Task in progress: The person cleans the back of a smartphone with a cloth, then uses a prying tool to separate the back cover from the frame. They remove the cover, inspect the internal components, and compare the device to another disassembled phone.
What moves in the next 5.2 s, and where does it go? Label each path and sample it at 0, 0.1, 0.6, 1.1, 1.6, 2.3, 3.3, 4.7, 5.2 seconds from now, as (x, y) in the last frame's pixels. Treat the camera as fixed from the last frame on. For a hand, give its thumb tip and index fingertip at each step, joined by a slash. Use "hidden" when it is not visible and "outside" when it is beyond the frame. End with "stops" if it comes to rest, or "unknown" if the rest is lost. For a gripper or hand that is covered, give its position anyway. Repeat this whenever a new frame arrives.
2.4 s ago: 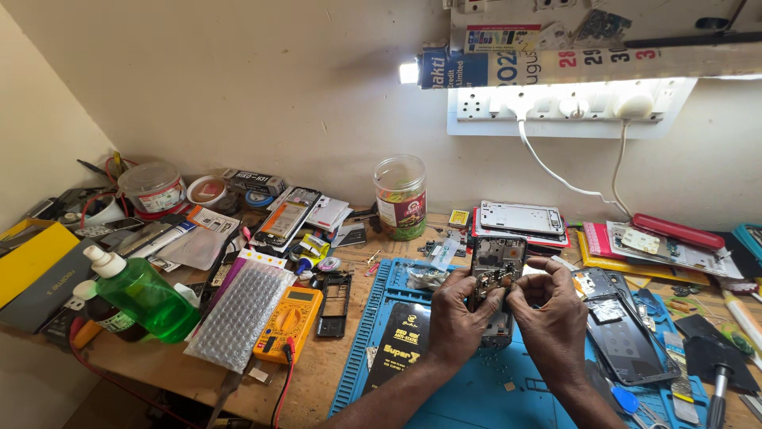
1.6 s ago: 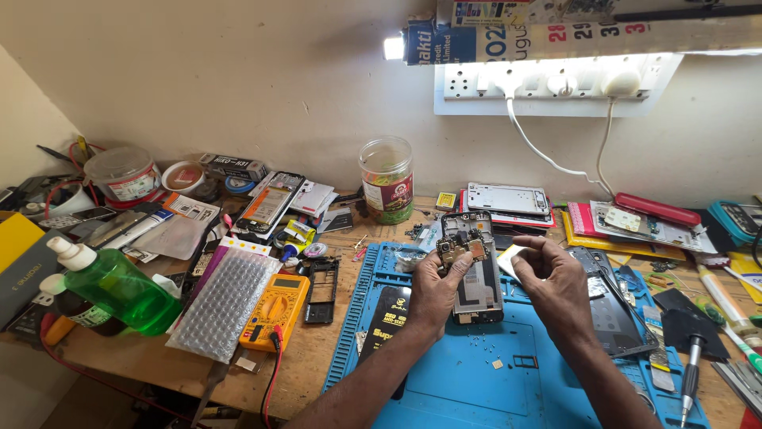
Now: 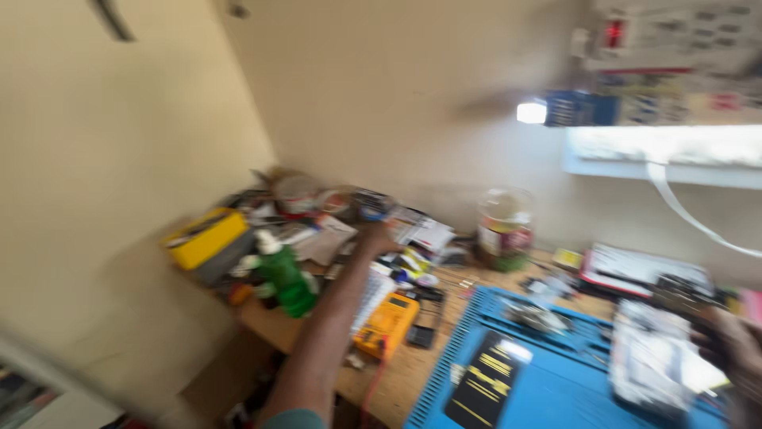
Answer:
phone frame with empty battery bay: (650, 355) (650, 355) (650, 355) (650, 355) (650, 355) (650, 349) (628, 322) stops
phone frame with battery and orange tab: (374, 212) (375, 210) (415, 193) (573, 323) (570, 301) (560, 317) (541, 304) (554, 304) (545, 301)
small phone motherboard: (683, 296) (688, 291) (688, 290) (721, 301) (724, 338) hidden hidden hidden hidden
left hand: (403, 254)/(383, 230) (407, 251)/(385, 230) (407, 216)/(399, 201) (549, 292)/(542, 269) (558, 281)/(555, 260) (569, 307)/(565, 283) (552, 290)/(546, 271) (558, 293)/(554, 271) (555, 291)/(553, 268)
right hand: (724, 294)/(713, 293) (719, 306)/(705, 305) (731, 315)/(715, 305) outside/(758, 317) outside (680, 348)/(697, 359) (669, 331)/(670, 308) stops

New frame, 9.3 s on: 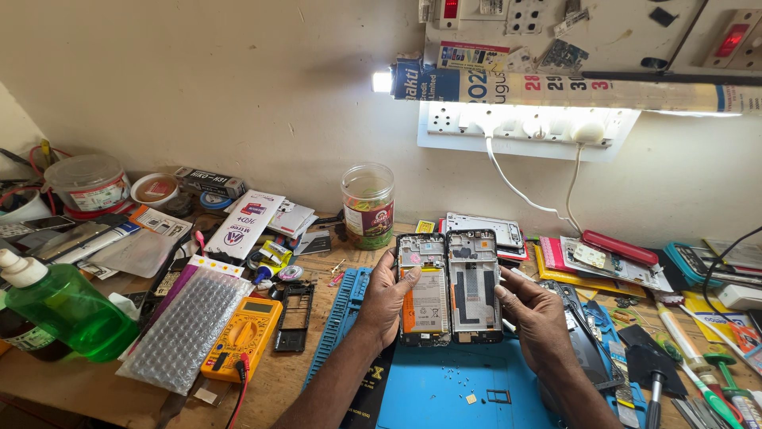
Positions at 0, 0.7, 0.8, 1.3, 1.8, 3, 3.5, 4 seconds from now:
phone frame with battery and orange tab: (423, 288) (421, 289) (419, 289) (421, 290) (431, 286) (423, 288) (419, 284) (300, 232)
left hand: (419, 269)/(417, 252) (416, 268)/(413, 249) (415, 269)/(413, 252) (418, 278)/(414, 250) (427, 275)/(424, 247) (419, 277)/(416, 250) (413, 272)/(412, 245) (301, 219)/(302, 200)

